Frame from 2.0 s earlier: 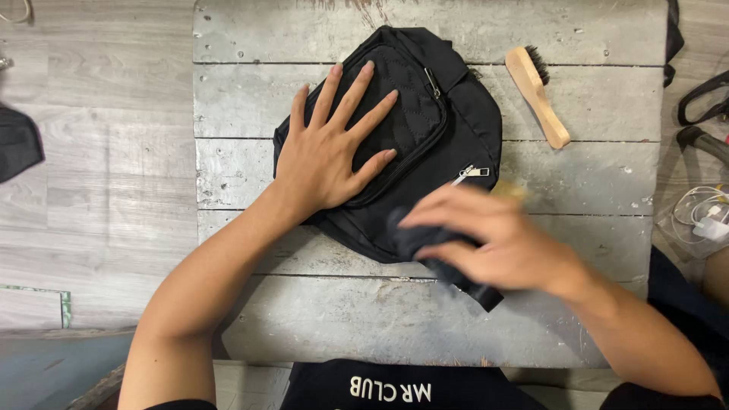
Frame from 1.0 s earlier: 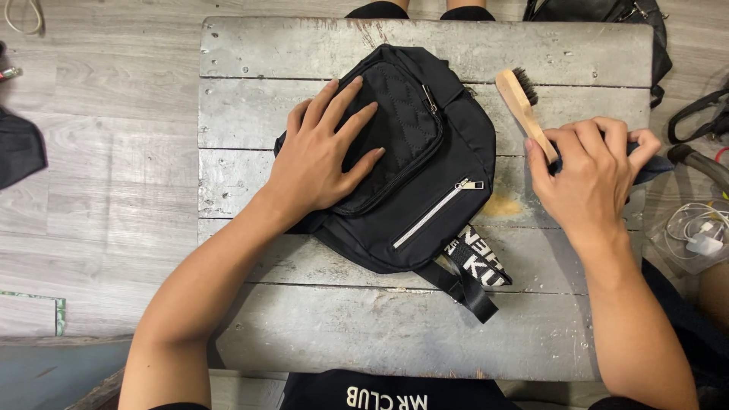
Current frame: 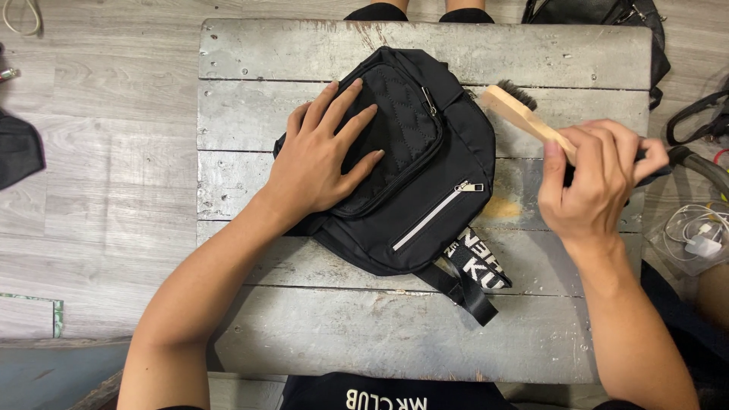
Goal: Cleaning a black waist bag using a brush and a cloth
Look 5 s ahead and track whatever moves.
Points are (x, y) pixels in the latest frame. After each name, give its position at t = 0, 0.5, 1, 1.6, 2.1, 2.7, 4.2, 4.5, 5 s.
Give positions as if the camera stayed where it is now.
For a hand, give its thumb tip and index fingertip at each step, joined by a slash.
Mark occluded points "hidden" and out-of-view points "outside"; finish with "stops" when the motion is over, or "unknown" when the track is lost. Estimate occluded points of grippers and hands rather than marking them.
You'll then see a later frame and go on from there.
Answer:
wooden brush: (526, 118) (500, 134) (498, 135) (456, 193) (455, 192) (455, 194) (463, 191) (455, 198) (446, 206)
right hand: (551, 142)/(561, 143) (530, 154)/(536, 150) (530, 154)/(536, 153) (488, 194)/(488, 190) (486, 194)/(487, 191) (486, 194)/(486, 191) (473, 202)/(464, 179) (468, 211)/(457, 189) (460, 215)/(445, 195)

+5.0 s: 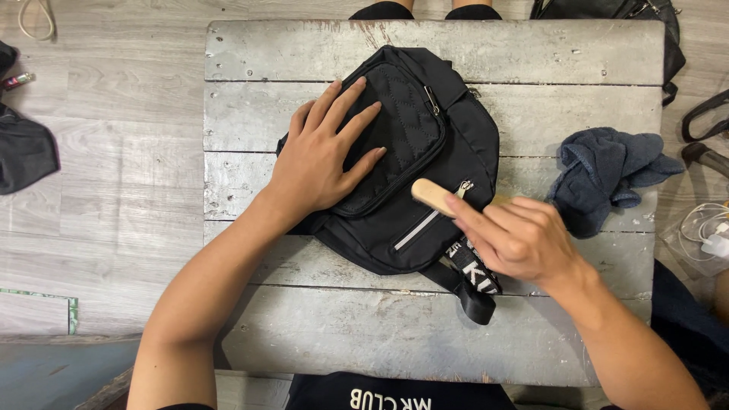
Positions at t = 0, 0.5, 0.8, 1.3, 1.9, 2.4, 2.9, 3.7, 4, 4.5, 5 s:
wooden brush: (448, 206) (444, 206) (439, 211) (446, 204) (442, 204) (452, 196) (428, 224) (428, 221) (447, 204) (418, 234) (423, 217)
right hand: (463, 214)/(447, 195) (458, 218)/(442, 199) (457, 223)/(443, 204) (468, 218)/(449, 196) (465, 217)/(451, 201) (469, 209)/(454, 187) (440, 240)/(433, 215) (445, 233)/(434, 217) (458, 219)/(447, 199) (432, 253)/(419, 232) (445, 222)/(428, 211)

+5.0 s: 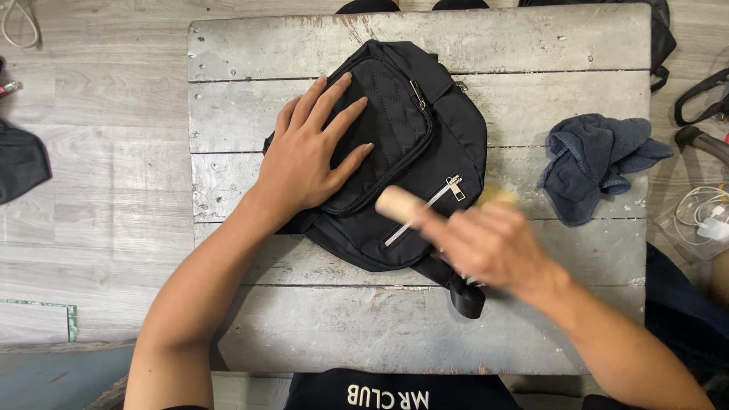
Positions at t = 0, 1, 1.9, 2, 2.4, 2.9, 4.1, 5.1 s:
wooden brush: (411, 212) (437, 176) (399, 238) (406, 214) (431, 192) (458, 167) (467, 160) (412, 222)
right hand: (434, 216)/(416, 205) (471, 173)/(442, 167) (421, 239)/(389, 229) (437, 209)/(408, 208) (458, 194)/(434, 189) (470, 181)/(464, 162) (478, 176)/(472, 154) (435, 235)/(419, 217)

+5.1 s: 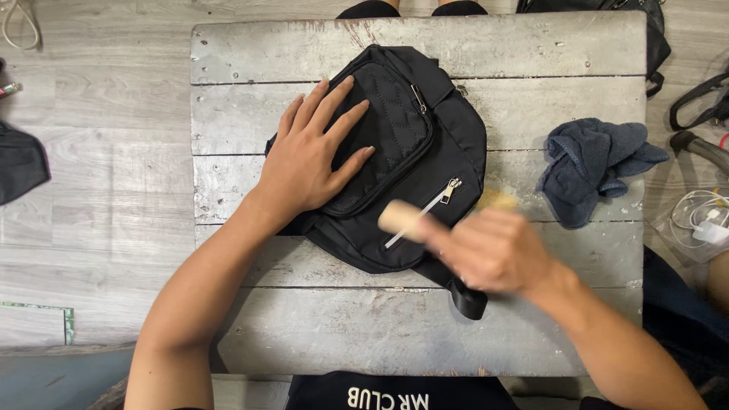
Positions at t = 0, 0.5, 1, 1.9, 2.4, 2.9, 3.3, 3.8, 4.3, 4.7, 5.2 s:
wooden brush: (413, 224) (450, 182) (418, 213) (415, 224) (429, 204) (428, 204) (428, 204) (428, 204) (422, 221) (416, 223) (440, 191)
right hand: (437, 238)/(421, 220) (468, 189)/(453, 175) (436, 223)/(423, 209) (430, 236)/(416, 218) (444, 215)/(430, 198) (442, 217)/(429, 198) (441, 217)/(429, 198) (441, 218)/(427, 198) (440, 234)/(423, 216) (433, 236)/(419, 222) (461, 203)/(441, 176)

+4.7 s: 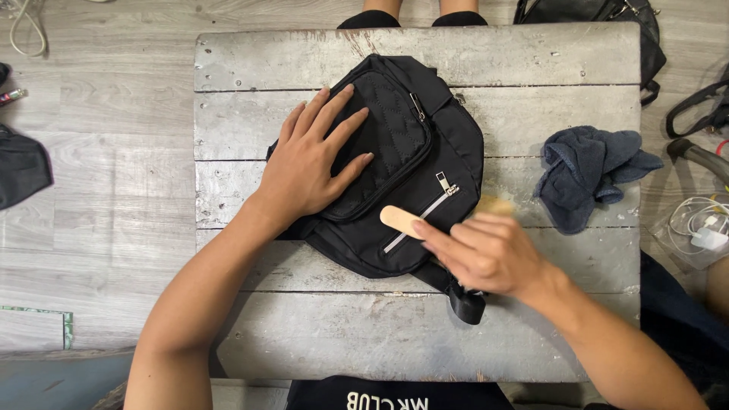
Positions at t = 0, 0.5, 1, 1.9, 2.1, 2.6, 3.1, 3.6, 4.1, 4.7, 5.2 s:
black waist bag: (379, 166) (379, 166) (380, 166) (380, 151) (380, 151) (390, 154) stops
wooden brush: (415, 228) (438, 196) (453, 183) (409, 236) (467, 168) (420, 222) (412, 225) (416, 226) (464, 177) (415, 244) (468, 175)
left hand: (369, 157)/(365, 111) (369, 158)/(365, 113) (379, 180)/(377, 117) (377, 204)/(383, 124) (377, 180)/(383, 124) (384, 170)/(390, 127) (382, 169)/(388, 125) (382, 170)/(387, 125) (384, 171)/(390, 128) (387, 179)/(403, 145) (389, 179)/(400, 144)
right hand: (432, 241)/(417, 227) (458, 208)/(438, 182) (468, 197)/(457, 178) (432, 250)/(411, 230) (483, 183)/(470, 166) (427, 244)/(421, 215) (447, 224)/(417, 210) (434, 244)/(420, 214) (482, 191)/(468, 159) (432, 263)/(419, 236) (480, 194)/(472, 166)

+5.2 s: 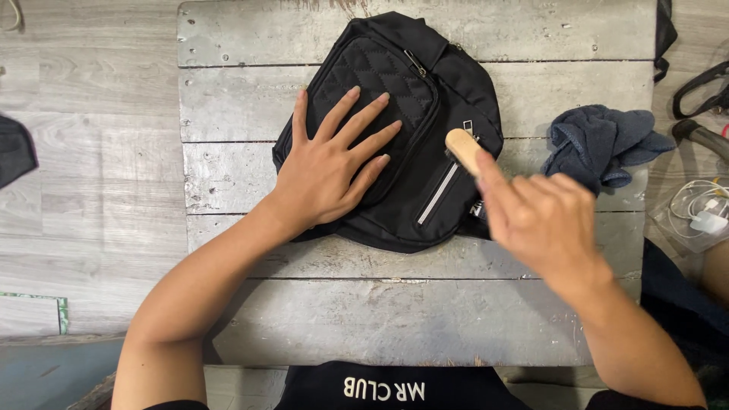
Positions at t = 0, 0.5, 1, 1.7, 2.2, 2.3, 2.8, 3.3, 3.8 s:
black waist bag: (391, 133) (393, 133) (394, 131) (391, 120) stops
wooden brush: (472, 157) (409, 239) (419, 245) (397, 266) stops
dark blue cloth: (601, 146) (601, 146) (601, 146) (601, 146) (589, 109) (465, 162) (418, 170) (414, 209) (420, 185)
left hand: (388, 161)/(399, 124) (386, 160)/(401, 123) (411, 226)/(428, 192) (400, 185)/(398, 125) (382, 163)/(390, 111) (381, 163)/(389, 111) (386, 164)/(391, 112) (382, 158)/(394, 113) (383, 164)/(396, 116)
right hand: (484, 178)/(476, 148) (430, 260)/(410, 236) (436, 256)/(421, 234) (509, 186)/(516, 198) (551, 88)/(606, 62) (428, 166)/(460, 134) (428, 171)/(410, 147) (416, 203)/(395, 178) (422, 180)/(413, 151)

